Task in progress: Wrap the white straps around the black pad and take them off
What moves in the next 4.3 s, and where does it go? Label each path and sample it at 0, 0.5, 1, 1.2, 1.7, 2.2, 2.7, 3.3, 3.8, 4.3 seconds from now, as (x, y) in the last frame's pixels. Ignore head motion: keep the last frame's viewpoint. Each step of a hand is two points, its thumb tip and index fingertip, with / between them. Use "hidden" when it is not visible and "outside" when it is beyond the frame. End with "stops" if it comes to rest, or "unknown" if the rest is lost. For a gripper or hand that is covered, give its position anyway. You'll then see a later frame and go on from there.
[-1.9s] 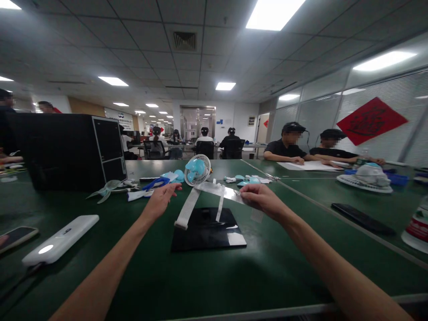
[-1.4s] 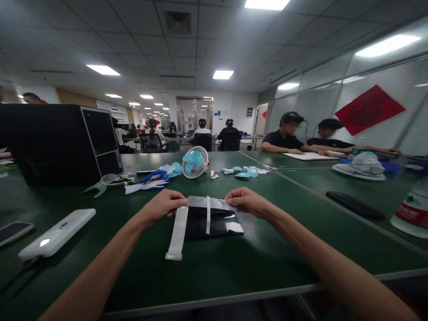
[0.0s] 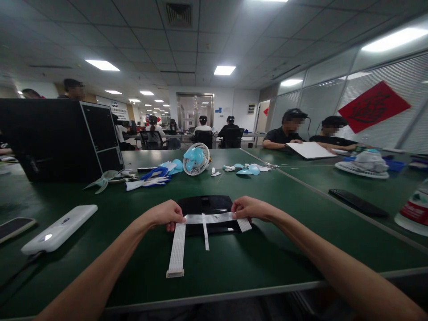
left hand: (188, 220)/(183, 224) (187, 222)/(182, 225) (190, 221)/(204, 219) (188, 222)/(205, 221) (188, 222)/(203, 221) (188, 223)/(204, 221) (194, 220)/(204, 222) (190, 223)/(196, 225) (187, 221)/(189, 221) (161, 204)/(160, 204)
right hand: (234, 217)/(233, 215) (232, 218)/(232, 215) (231, 219)/(230, 217) (224, 218)/(219, 218) (217, 232)/(202, 230) (217, 240)/(202, 236) (207, 240)/(199, 231) (227, 218)/(232, 227) (228, 215)/(230, 220) (207, 204)/(204, 197)

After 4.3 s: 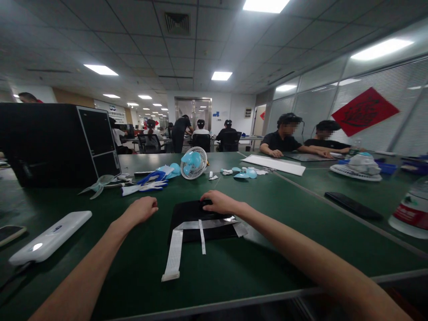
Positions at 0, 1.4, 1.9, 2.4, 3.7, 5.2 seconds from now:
white straps joined by a tape strip: (201, 225) (301, 203) (300, 203) (288, 179) (267, 187) (263, 182)
glossy black pad: (203, 220) (317, 210) (319, 210) (319, 210) hidden (206, 222)
left hand: (157, 209)/(156, 209) (155, 213)/(153, 210) (155, 214)/(153, 210) (155, 214)/(154, 210) (156, 214)/(154, 210) (185, 218)/(182, 204)
right hand: (204, 208)/(201, 201) (325, 203)/(344, 216) (324, 219)/(333, 217) (319, 187)/(318, 186) unknown

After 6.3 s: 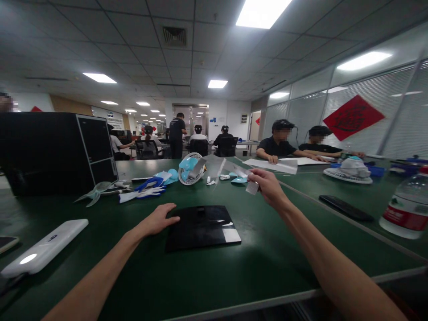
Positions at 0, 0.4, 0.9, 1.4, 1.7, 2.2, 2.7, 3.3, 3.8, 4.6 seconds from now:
white straps joined by a tape strip: (225, 165) (201, 199) (203, 223) (200, 233) stops
left hand: (179, 215)/(176, 205) (173, 195)/(179, 200) (185, 225)/(184, 229) (184, 234)/(176, 240) (184, 234)/(176, 241) (187, 237)/(202, 235) (187, 236)/(201, 235) (189, 235)/(201, 235) (186, 236)/(192, 237) (181, 235)/(186, 232)
right hand: (248, 176)/(245, 174) (229, 201)/(227, 199) (233, 221)/(230, 222) (228, 228)/(226, 227) (227, 227)/(225, 227) (222, 232)/(215, 233) (213, 245)/(197, 245) (213, 235)/(205, 235) (226, 234)/(221, 234) (224, 230)/(221, 232)

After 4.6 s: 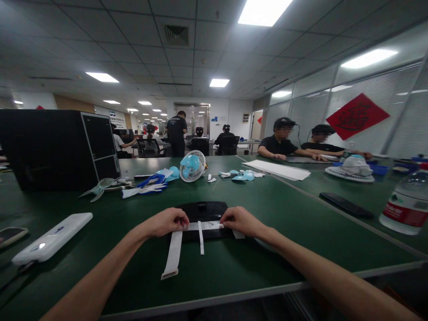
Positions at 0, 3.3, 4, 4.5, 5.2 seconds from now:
white straps joined by a tape strip: (200, 226) (301, 192) (268, 186) (275, 189) (275, 189)
glossy black pad: (203, 219) (203, 219) (203, 219) (329, 216) (290, 201)
left hand: (182, 227)/(187, 225) (152, 215)/(151, 210) stops
right hand: (224, 223)/(221, 225) (327, 205)/(327, 204) (270, 193)/(270, 193) (314, 199)/(317, 197) (295, 188)/(296, 187)

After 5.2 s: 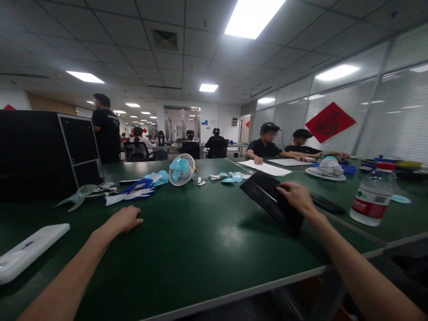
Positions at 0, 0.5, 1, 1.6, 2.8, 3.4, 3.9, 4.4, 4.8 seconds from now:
white straps joined by a tape strip: (246, 177) (246, 177) (246, 177) (258, 178) (191, 195) (187, 224) (184, 229) stops
glossy black pad: (272, 201) (202, 230) (194, 232) (193, 230) (186, 225) stops
left hand: (141, 220)/(140, 215) (166, 217)/(163, 209) (174, 225)/(172, 212) (175, 226)/(172, 212) (160, 190)/(165, 197) (169, 225)/(164, 231) (167, 230)/(162, 236) (168, 232)/(172, 230) (171, 231)/(184, 230)
right hand: (278, 188)/(278, 187) (200, 212)/(198, 206) (234, 192)/(236, 188) (263, 189)/(264, 190) (222, 199)/(220, 199) (216, 219)/(218, 220) (212, 223)/(213, 225) (212, 226)/(212, 223) (202, 227)/(196, 227)

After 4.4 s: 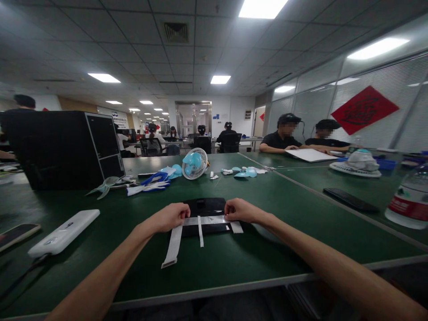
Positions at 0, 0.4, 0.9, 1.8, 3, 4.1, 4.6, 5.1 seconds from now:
white straps joined by a tape strip: (199, 220) (199, 221) (200, 223) (200, 221) (199, 221) (206, 216) (291, 199) (298, 206)
glossy black pad: (203, 216) (203, 216) (203, 216) (203, 216) (203, 216) (211, 212) (302, 201) (313, 209)
left hand: (185, 221)/(189, 220) (187, 221)/(200, 221) (188, 221)/(201, 221) (188, 222)/(201, 220) (180, 222)/(183, 222) (158, 208)/(158, 206) (164, 209)/(165, 206) (162, 209)/(162, 207)
right hand: (227, 219)/(227, 216) (217, 219)/(212, 219) (211, 230)/(198, 231) (210, 245)/(196, 233) (229, 220)/(228, 222) (212, 199)/(212, 197) (302, 193)/(302, 194) (321, 198)/(331, 204)

